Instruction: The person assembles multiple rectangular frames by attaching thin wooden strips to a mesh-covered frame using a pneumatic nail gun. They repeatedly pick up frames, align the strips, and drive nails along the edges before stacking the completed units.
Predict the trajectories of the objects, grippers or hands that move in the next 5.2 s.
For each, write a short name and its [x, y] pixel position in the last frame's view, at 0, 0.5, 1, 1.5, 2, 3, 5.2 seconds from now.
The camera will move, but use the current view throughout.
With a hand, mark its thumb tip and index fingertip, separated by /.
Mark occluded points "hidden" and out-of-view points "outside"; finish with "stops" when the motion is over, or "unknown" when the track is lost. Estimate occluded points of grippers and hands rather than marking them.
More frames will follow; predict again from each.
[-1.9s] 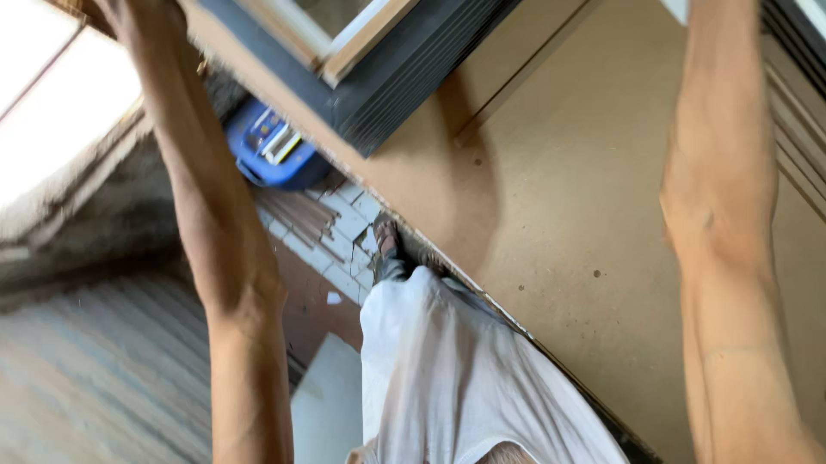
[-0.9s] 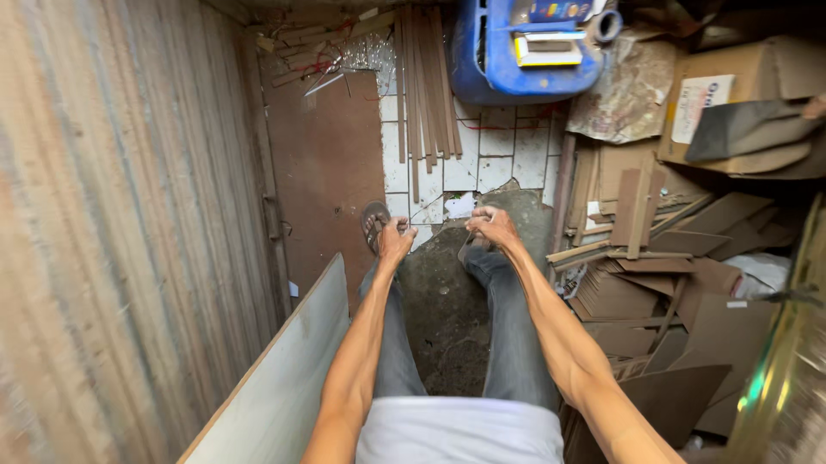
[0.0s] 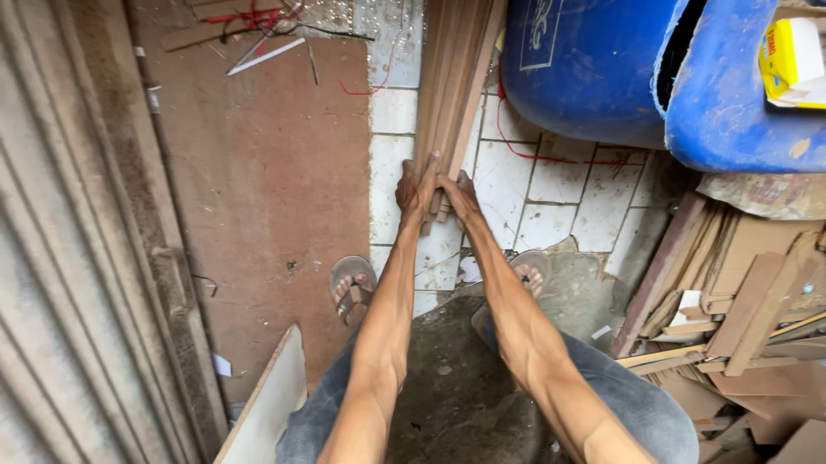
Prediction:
bundle of thin wooden strips: [452, 90] [441, 209] hidden hidden outside hidden hidden
left hand: [451, 124]/[410, 141] [466, 346]/[447, 310] unknown
right hand: [422, 158]/[437, 153] [451, 370]/[461, 319] unknown

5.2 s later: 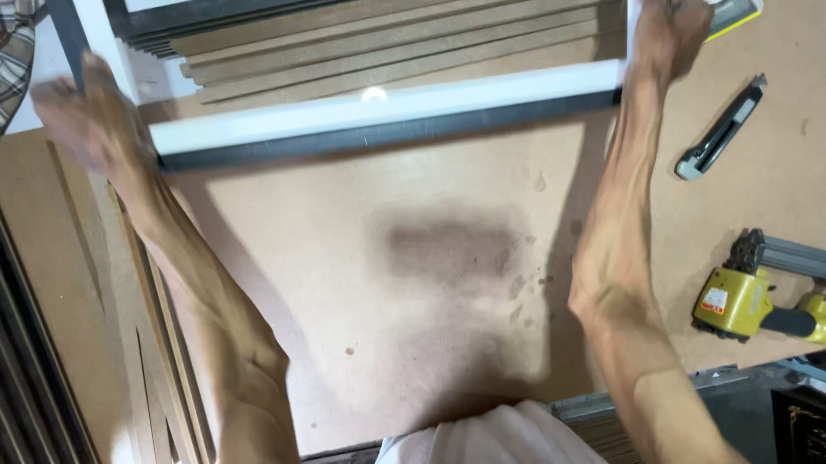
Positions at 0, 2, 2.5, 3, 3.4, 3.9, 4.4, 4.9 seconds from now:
black frame with white inner border: [368, 19] [431, 254] stops
yellow pneumatic nail gun: [761, 294] [767, 289] [743, 286] [606, 269] [655, 289] [632, 265] [655, 162] [649, 128]
long thin wooden strip: hidden hidden hidden hidden [408, 128] [424, 115] [407, 125] [389, 133]
right hand: [658, 9]/[667, 24] [795, 297]/[785, 296] [759, 304]/[792, 300] [603, 298]/[612, 298] [634, 321]/[643, 327] [615, 296]/[629, 298] [637, 183]/[650, 176] [639, 144]/[655, 132]

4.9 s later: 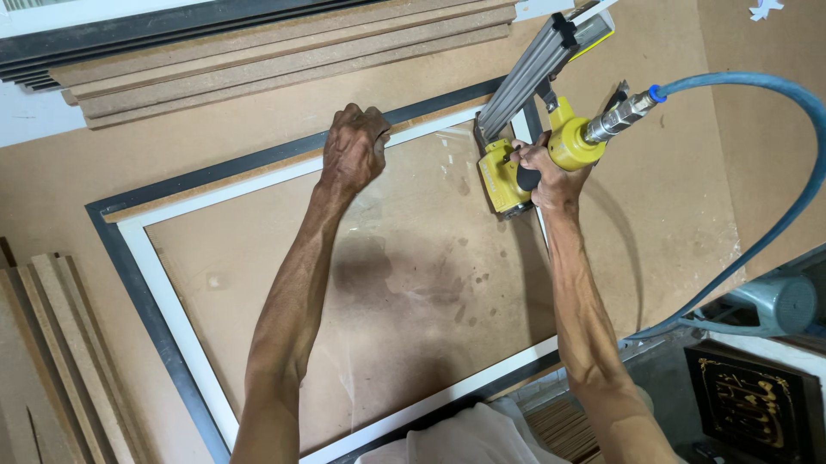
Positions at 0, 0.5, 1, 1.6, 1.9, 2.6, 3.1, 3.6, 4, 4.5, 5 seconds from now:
yellow pneumatic nail gun: [536, 135] [535, 132] [464, 157] [441, 161] [417, 179] [281, 204] [306, 207] [341, 197] [293, 196] [273, 209] [289, 201]
long thin wooden strip: [307, 159] [304, 160] [319, 150] [326, 149] [323, 147] [293, 158] [300, 152] [290, 168] stops
short thin wooden strip: hidden hidden hidden hidden hidden hidden hidden [102, 383] [89, 386] [188, 348] [186, 327]
left hand: [383, 133]/[386, 133] [382, 134]/[386, 131] [372, 131]/[372, 126] [351, 142]/[354, 139] [343, 139]/[349, 133] [230, 173]/[238, 170] [233, 168]/[244, 160] [110, 353]/[77, 353] [45, 374]/[34, 372] [182, 330]/[166, 325] [178, 308]/[162, 298]
right hand: [532, 149]/[544, 139] [535, 145]/[543, 137] [463, 170]/[476, 159] [441, 176]/[454, 158] [414, 198]/[429, 179] [284, 216]/[292, 206] [314, 226]/[324, 209] [345, 208]/[352, 190] [292, 203]/[294, 182] [271, 223]/[274, 214] [307, 214]/[303, 206]

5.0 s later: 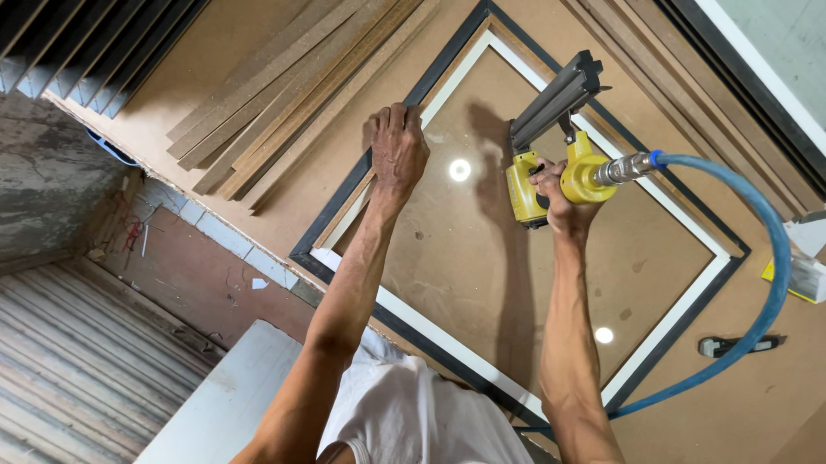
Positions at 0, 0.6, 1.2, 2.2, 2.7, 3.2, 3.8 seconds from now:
black frame with white inner border: [520, 222] [520, 222] [520, 222] [520, 222] [520, 222] [520, 222] [519, 243]
yellow pneumatic nail gun: [555, 155] [538, 69] [541, 74] [490, 128] [426, 210] [402, 221] [517, 272]
left hand: [412, 122]/[417, 106] [418, 127]/[417, 116] [419, 128]/[418, 120] [403, 143]/[405, 135] [353, 215]/[353, 196] [357, 218]/[349, 203] [339, 216]/[337, 209]
right hand: [548, 173]/[558, 167] [543, 97]/[544, 95] [547, 103]/[547, 104] [504, 161]/[508, 163] [443, 235]/[450, 242] [422, 242]/[428, 248] [525, 293]/[535, 282]

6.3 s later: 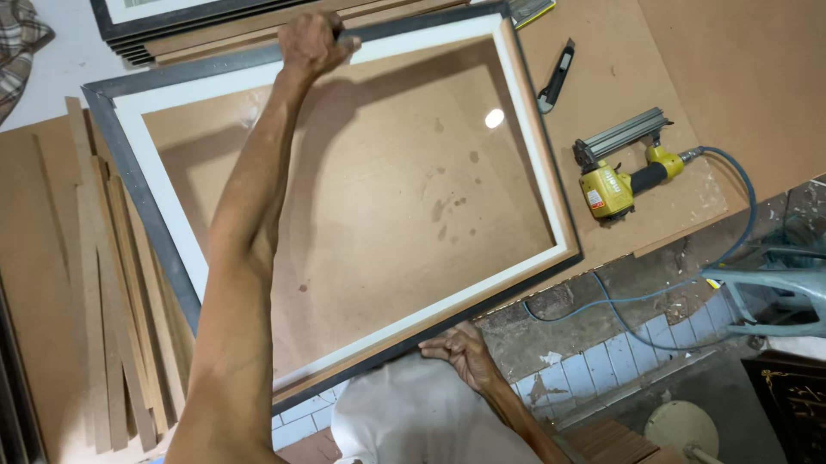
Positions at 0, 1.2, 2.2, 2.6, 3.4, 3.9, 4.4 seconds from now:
black frame with white inner border: [348, 206] [372, 201] stops
yellow pneumatic nail gun: [622, 168] [627, 158] [603, 151] [600, 148] [597, 144] [548, 77] [480, 54]
long thin wooden strip: [419, 331] [434, 321] stops
long thin wooden strip: hidden [320, 43] [328, 77] [343, 95] [337, 99] [334, 106] [322, 120]
left hand: [365, 34]/[345, 24] [317, 36]/[311, 28] [334, 88]/[334, 76] [349, 105]/[349, 96] [387, 92]/[386, 82] [385, 96]/[387, 92] [388, 95]/[391, 94]
right hand: [454, 343]/[456, 340] [645, 158]/[655, 158] [613, 181]/[620, 171] [615, 174]/[617, 171] [609, 195]/[613, 185] [571, 124]/[582, 113] [497, 80]/[505, 71]

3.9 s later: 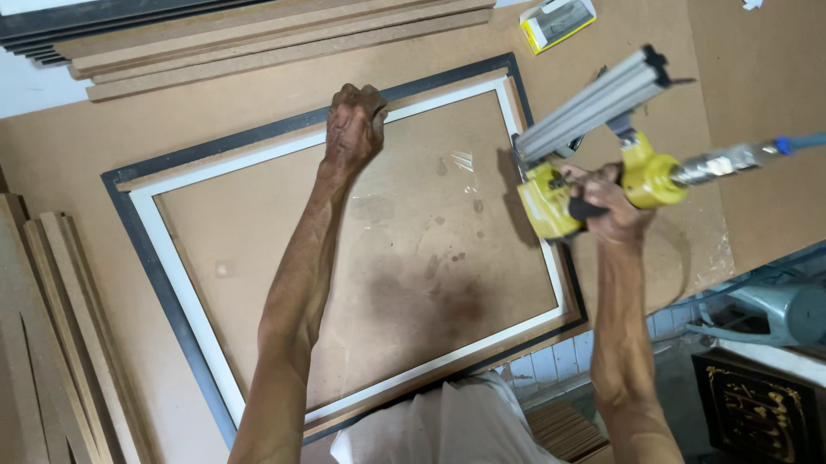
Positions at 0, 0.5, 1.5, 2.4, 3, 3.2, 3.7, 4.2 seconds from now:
yellow pneumatic nail gun: [587, 165] [505, 107] [405, 137] [367, 151] [169, 206] [171, 205] [216, 213] [271, 195]
long thin wooden strip: [316, 130] [302, 137] [305, 127] [302, 125] [300, 127] [291, 132] [298, 131] [286, 125]
left hand: [380, 111]/[382, 107] [383, 108]/[387, 107] [336, 115]/[346, 108] [322, 114]/[326, 106] [207, 152]/[221, 152] [214, 157]/[224, 148] [210, 152]/[220, 131] [134, 322]/[110, 326]
right hand: [596, 188]/[611, 178] [516, 117]/[527, 107] [434, 150]/[441, 141] [397, 158]/[405, 143] [248, 194]/[252, 191] [265, 195]/[270, 197] [298, 203]/[305, 192] [306, 180]/[309, 163]

